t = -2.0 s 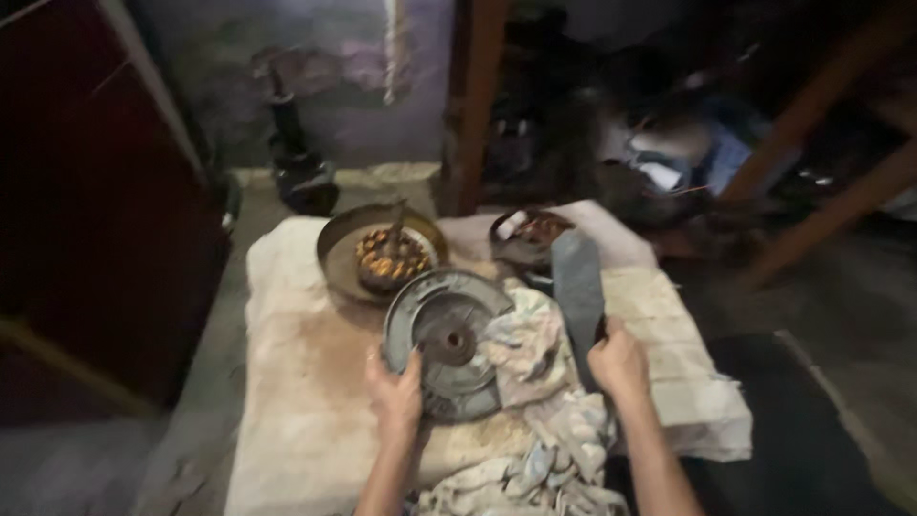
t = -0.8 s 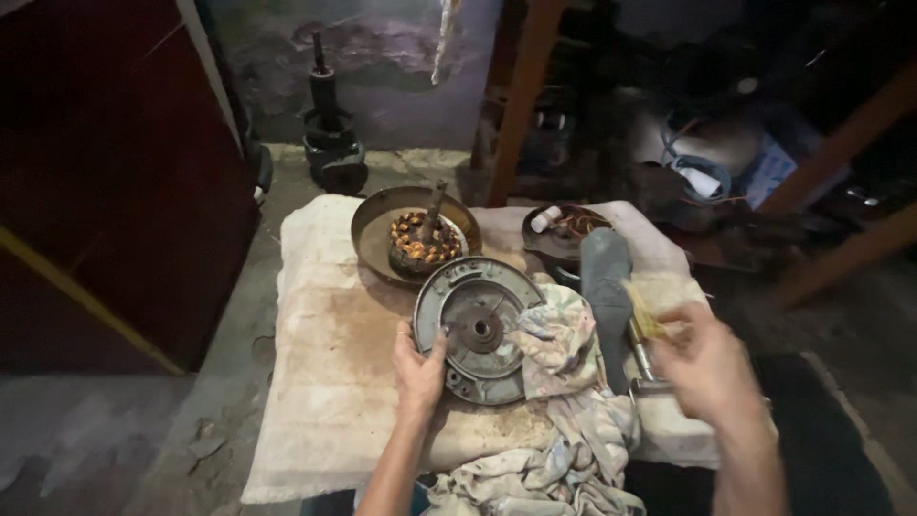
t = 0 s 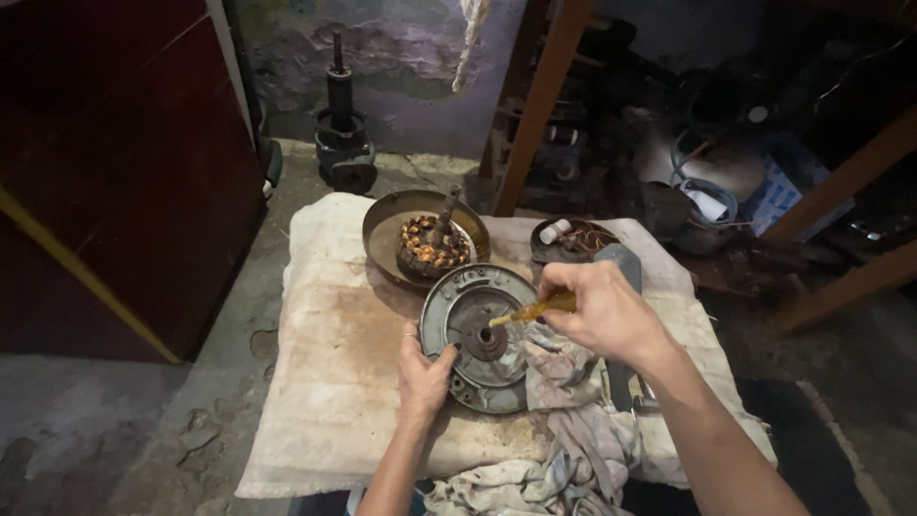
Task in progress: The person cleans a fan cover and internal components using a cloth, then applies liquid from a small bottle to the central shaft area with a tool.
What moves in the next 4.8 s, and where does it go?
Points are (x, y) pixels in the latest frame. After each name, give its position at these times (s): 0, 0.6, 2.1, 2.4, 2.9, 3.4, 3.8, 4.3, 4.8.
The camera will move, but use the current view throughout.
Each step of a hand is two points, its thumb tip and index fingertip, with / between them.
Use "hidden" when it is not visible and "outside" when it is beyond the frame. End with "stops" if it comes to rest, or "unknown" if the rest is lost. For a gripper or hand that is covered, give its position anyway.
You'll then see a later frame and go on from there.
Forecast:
small yellow screwdriver: (527, 311) (519, 313) (507, 295) (521, 300) (508, 312) (502, 302) (524, 303) stops
left hand: (452, 346)/(432, 323) (453, 345)/(428, 324) (456, 348)/(435, 328) (455, 343)/(417, 321) (454, 353)/(429, 330) (452, 355)/(411, 327) (455, 348)/(432, 329) (454, 352)/(438, 315) (457, 349)/(422, 314)
right hand: (547, 310)/(547, 297) (530, 301)/(538, 287) (497, 242)/(533, 251) (530, 245)/(525, 256) (571, 258)/(543, 299) (536, 237)/(533, 281) (573, 262)/(565, 271) (543, 285)/(546, 274) (573, 257)/(565, 259)

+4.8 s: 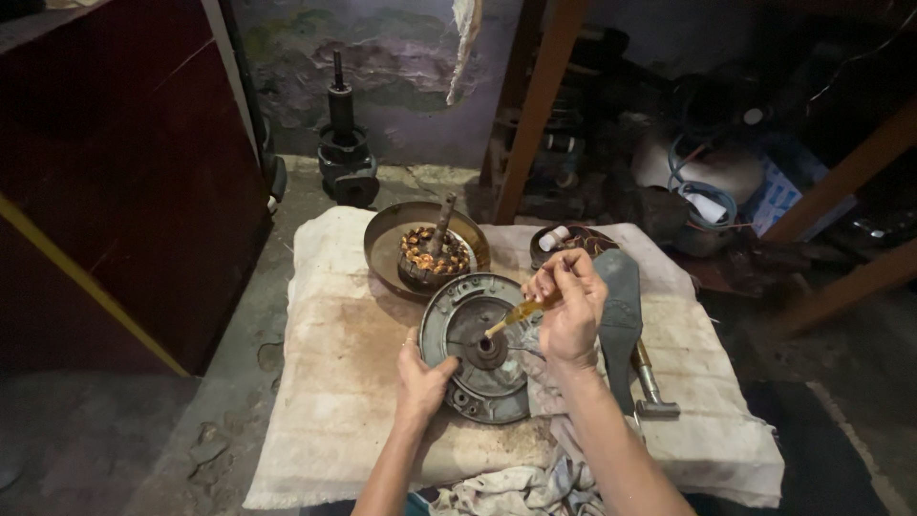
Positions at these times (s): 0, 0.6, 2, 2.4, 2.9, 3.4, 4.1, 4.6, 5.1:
small yellow screwdriver: (517, 314) (511, 315) (510, 314) (505, 319) (504, 323) (498, 318) (508, 320) (505, 303) (497, 315)
left hand: (453, 358)/(419, 325) (451, 359)/(421, 326) (451, 360)/(426, 328) (449, 353)/(430, 326) (452, 361)/(446, 338) (449, 361)/(423, 342) (450, 356)/(422, 346) (451, 352)/(424, 340) (454, 361)/(432, 345)
right hand: (560, 265)/(552, 267) (550, 268)/(540, 276) (547, 268)/(537, 279) (539, 274)/(527, 284) (551, 267)/(533, 288) (538, 273)/(534, 302) (529, 279)/(533, 301) (519, 258)/(508, 256) (540, 245)/(510, 272)

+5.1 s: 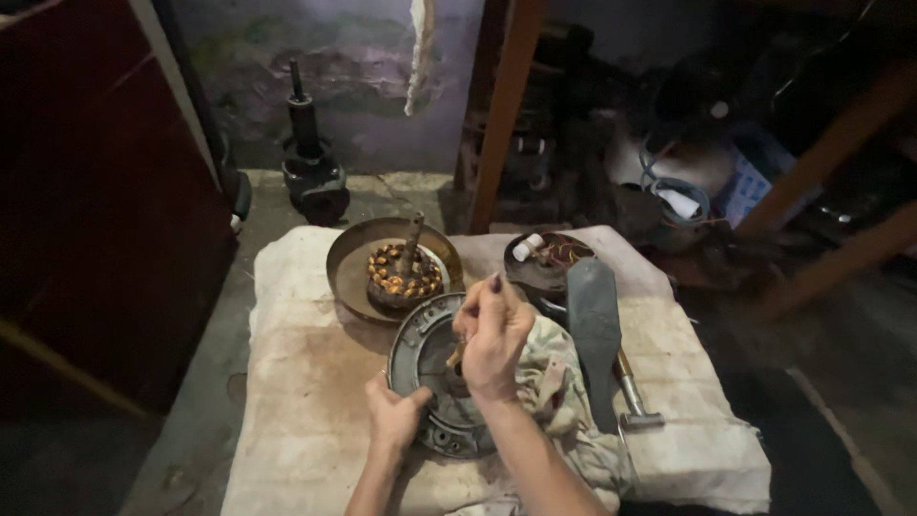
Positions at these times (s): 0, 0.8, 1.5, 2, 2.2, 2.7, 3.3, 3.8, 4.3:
round grey metal fan cover: (450, 376) (469, 356) (455, 376) stops
small yellow screwdriver: (457, 354) (495, 320) (511, 305) (504, 308) stops
long green-handled screwdriver: hidden hidden hidden hidden hidden hidden (622, 355) (633, 346) (652, 322)
flat grey paddle-shaped blade: (593, 324) (593, 324) (593, 324) (596, 334) (593, 334) (582, 326) (566, 329) stops
right hand: (499, 275)/(469, 306) (388, 360)/(380, 355) (515, 310)/(524, 283) (628, 373)/(627, 363) (612, 384)/(609, 366) (600, 376)/(611, 368) (636, 368)/(643, 370) (661, 366)/(650, 346) (681, 337)/(662, 328)

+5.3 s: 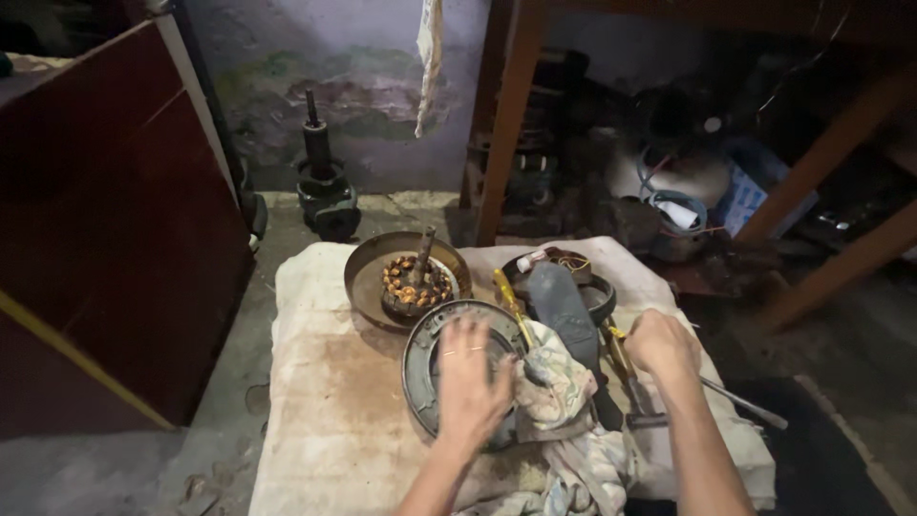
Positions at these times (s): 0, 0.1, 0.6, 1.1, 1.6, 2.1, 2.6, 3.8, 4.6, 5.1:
long green-handled screwdriver: (638, 348) (634, 346) (622, 334) (650, 307) (689, 326) (594, 215) (524, 255) (557, 276) stops
left hand: (509, 357)/(483, 315) (560, 354)/(533, 304) (583, 360)/(542, 307) (587, 369)/(539, 310) (588, 373)/(545, 312) (526, 342)/(512, 310) (483, 330)/(491, 314) (413, 370)/(406, 339) (470, 362)/(486, 329) (464, 352)/(490, 330)
right hand: (635, 338)/(639, 337) (629, 344)/(638, 341) (621, 336)/(621, 333) (644, 307)/(641, 304) (685, 307)/(683, 311) (591, 238)/(582, 238) (522, 246)/(517, 230) (572, 200)/(586, 177) (586, 196)/(593, 178) (580, 198)/(588, 187)

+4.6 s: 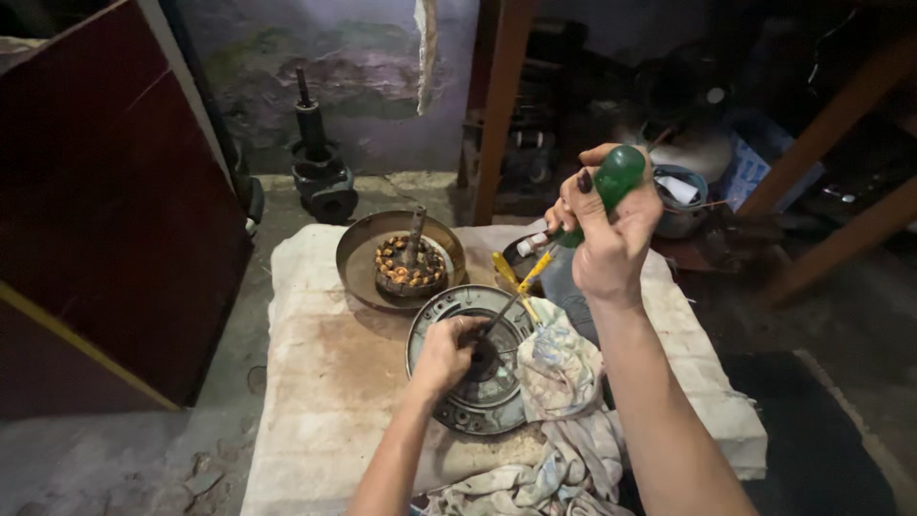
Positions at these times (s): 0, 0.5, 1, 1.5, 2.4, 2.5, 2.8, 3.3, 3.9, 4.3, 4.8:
left hand: (466, 347)/(482, 314) (461, 337)/(487, 315) (465, 336)/(489, 313) (469, 335)/(491, 315) (488, 337)/(494, 319) (489, 333)/(495, 318) (481, 327)/(492, 314) (487, 327)/(494, 314) (489, 330)/(494, 315) (471, 323)/(468, 297) (441, 345)/(436, 323)
right hand: (579, 174)/(586, 156) (573, 177)/(582, 166) (580, 173)/(591, 167) (586, 175)/(597, 169) (612, 170)/(589, 166) (616, 169)/(587, 166) (628, 162)/(589, 160) (623, 172)/(589, 169) (635, 175)/(599, 171) (643, 176)/(600, 175) (638, 164)/(588, 175)

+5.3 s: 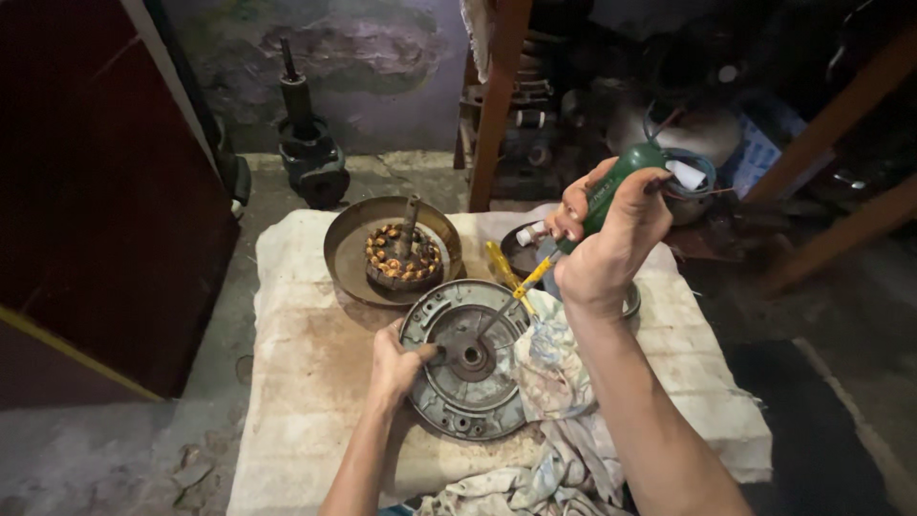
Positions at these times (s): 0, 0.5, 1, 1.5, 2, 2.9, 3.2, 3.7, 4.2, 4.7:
round grey metal fan cover: (470, 357) (469, 360) (468, 359) (470, 361) (469, 361) (466, 364) (466, 364) (466, 366) (477, 376) (477, 376)
long green-handled screwdriver: (552, 258) (534, 274) (529, 273) (515, 270) (507, 271) (500, 272) (497, 272) (503, 276) (508, 265) (521, 259)
left hand: (434, 349)/(429, 323) (433, 352)/(425, 327) (431, 349)/(421, 327) (434, 348)/(421, 327) (433, 347)/(421, 327) (430, 350)/(412, 331) (428, 352)/(416, 332) (429, 345)/(395, 315) (493, 316)/(497, 299) (493, 308)/(502, 287)
right hand: (662, 179)/(598, 182) (682, 178)/(576, 216) (594, 166)/(582, 158) (512, 183)/(536, 145) (527, 202)/(528, 168) (516, 222)/(507, 172) (504, 198)/(514, 161) (530, 206)/(508, 165) (502, 209)/(508, 161) (535, 215)/(525, 159)

